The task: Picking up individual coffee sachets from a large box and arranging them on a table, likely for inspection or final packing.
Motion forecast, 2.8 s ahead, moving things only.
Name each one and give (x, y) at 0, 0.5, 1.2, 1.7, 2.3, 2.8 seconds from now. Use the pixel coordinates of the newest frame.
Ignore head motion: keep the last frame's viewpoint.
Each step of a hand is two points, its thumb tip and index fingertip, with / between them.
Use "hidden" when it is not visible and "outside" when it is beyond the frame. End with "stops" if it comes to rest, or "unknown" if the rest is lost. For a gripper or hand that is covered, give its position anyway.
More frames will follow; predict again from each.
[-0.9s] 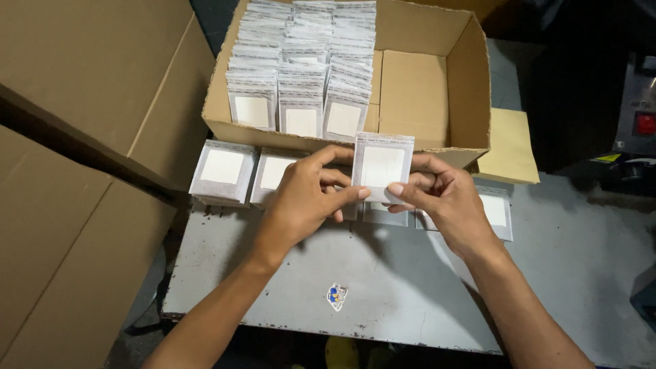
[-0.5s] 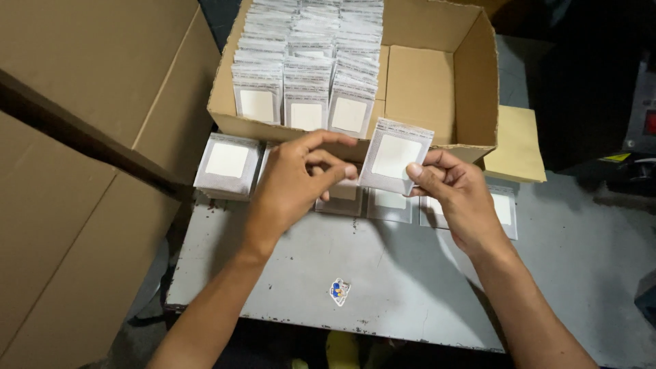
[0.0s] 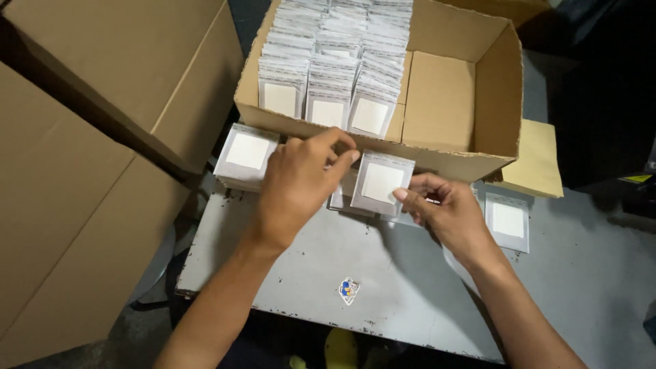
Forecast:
small stack of white-labelled coffee sachets: (382, 183) (359, 186) stops
left hand: (351, 156)/(352, 151) (343, 168)/(346, 166) (334, 177)/(348, 161) (334, 175)/(348, 160) (357, 163)/(355, 156) (342, 135)/(338, 124)
right hand: (400, 199)/(400, 192) (372, 193)/(382, 176) (350, 213)/(350, 189) (353, 211)/(350, 190) (355, 207)/(355, 182) (418, 171)/(423, 168)

